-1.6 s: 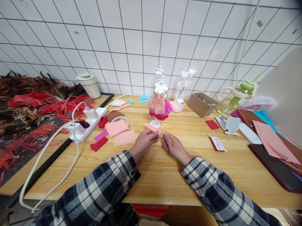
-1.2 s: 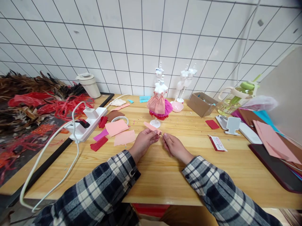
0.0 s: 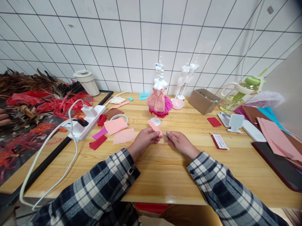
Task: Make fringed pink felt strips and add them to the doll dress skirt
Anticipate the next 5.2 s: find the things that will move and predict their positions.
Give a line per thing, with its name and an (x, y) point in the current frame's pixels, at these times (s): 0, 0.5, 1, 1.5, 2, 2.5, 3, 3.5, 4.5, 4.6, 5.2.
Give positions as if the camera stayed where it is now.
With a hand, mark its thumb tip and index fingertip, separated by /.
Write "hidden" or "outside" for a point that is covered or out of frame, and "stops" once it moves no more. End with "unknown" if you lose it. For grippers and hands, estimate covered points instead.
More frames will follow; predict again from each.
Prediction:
fringed pink felt piece: (155, 127) (155, 127) (153, 127) (153, 127) (153, 127) (153, 126) (164, 131) (167, 133) (166, 134) (165, 134) (166, 129)
small black thread snips: (167, 136) (167, 136) (164, 133) (164, 133) (164, 133) (172, 131) (171, 135) hidden hidden hidden hidden
left hand: (162, 133)/(160, 134) (161, 133)/(159, 134) (159, 130)/(158, 131) (160, 131)/(158, 132) (160, 131)/(159, 132) (161, 131)/(159, 132) (169, 143)/(164, 142) (165, 137)/(163, 141) (162, 132)/(164, 134) (163, 135)/(166, 134) (161, 132)/(162, 131)
right hand: (167, 132)/(167, 142) (167, 132)/(170, 143) (162, 135)/(165, 139) (163, 134)/(164, 140) (163, 134)/(165, 140) (168, 134)/(170, 133) (161, 137)/(163, 135) (167, 134)/(168, 136) (169, 132)/(172, 136) (168, 133)/(170, 137) (172, 128)/(173, 131)

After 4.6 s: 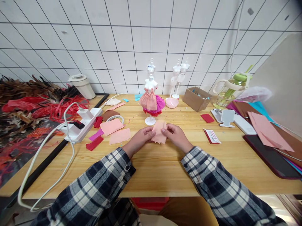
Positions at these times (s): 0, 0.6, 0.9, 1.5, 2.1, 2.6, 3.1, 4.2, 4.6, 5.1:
fringed pink felt piece: (159, 132) (159, 127) (158, 135) (151, 127) (145, 127) (145, 127) (146, 127) (146, 123) (148, 124) (149, 125)
small black thread snips: hidden hidden hidden (163, 133) (160, 131) (157, 133) (157, 134) (160, 138) (158, 136) (158, 136)
left hand: (157, 132)/(159, 132) (155, 130)/(156, 130) (158, 136)/(160, 133) (155, 132)/(154, 126) (152, 128)/(149, 127) (152, 128)/(149, 128) (152, 128)/(149, 128) (150, 127)/(150, 126) (152, 129)/(152, 125) (152, 129)/(153, 126)
right hand: (161, 130)/(164, 134) (165, 126)/(166, 129) (163, 132)/(162, 129) (166, 133)/(168, 130) (160, 130)/(160, 135) (157, 133)/(156, 136) (156, 132)/(156, 136) (157, 131)/(155, 138) (157, 131)/(156, 138) (156, 133)/(156, 139)

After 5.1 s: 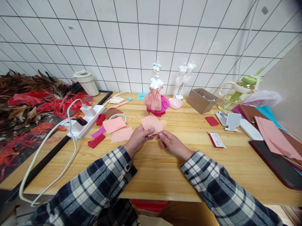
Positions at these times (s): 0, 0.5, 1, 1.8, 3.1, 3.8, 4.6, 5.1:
fringed pink felt piece: (152, 125) (152, 125) (152, 125) (149, 123) (160, 143) (161, 136) (159, 132) (159, 133)
small black thread snips: (160, 137) (161, 137) (160, 137) (174, 138) (170, 132) (192, 125) (194, 128) (194, 128)
left hand: (156, 130)/(156, 126) (155, 129)/(156, 126) (156, 130)/(157, 126) (149, 125)/(150, 124) (154, 136)/(155, 130) (155, 144)/(154, 142) (157, 141)/(156, 141) (156, 141)/(155, 142)
right hand: (159, 133)/(159, 140) (158, 134)/(160, 140) (157, 135)/(160, 140) (164, 137)/(163, 144) (164, 137)/(166, 136) (193, 127)/(192, 125) (159, 141)/(159, 141) (160, 140)/(159, 141)

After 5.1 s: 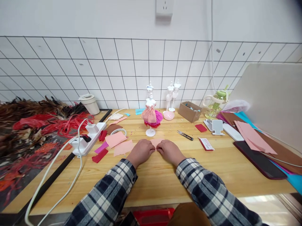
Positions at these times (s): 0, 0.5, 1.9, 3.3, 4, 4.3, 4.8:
left hand: (155, 149)/(155, 151) (154, 149)/(155, 151) (155, 148)/(154, 150) (155, 147)/(154, 149) (154, 146)/(153, 147) (156, 147)/(156, 148) (157, 142)/(157, 138)
right hand: (158, 148)/(157, 150) (159, 148)/(158, 149) (160, 147)/(159, 148) (161, 147)/(160, 148) (158, 147)/(156, 138) (157, 148)/(157, 148) (159, 140)/(159, 140)

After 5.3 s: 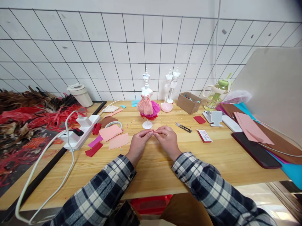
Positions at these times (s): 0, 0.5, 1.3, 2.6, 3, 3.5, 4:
fringed pink felt piece: (153, 132) (152, 135) (152, 136) (152, 136) (150, 136) (147, 145) (148, 145)
left hand: (153, 133)/(153, 131) (152, 136)/(154, 136) (154, 138)/(155, 134) (152, 136)/(152, 137) stops
right hand: (154, 132)/(154, 134) (153, 137)/(151, 134) (156, 134)/(156, 135) (157, 134)/(156, 133) (172, 131)/(169, 128) (167, 128)/(166, 128) (152, 137)/(153, 133)

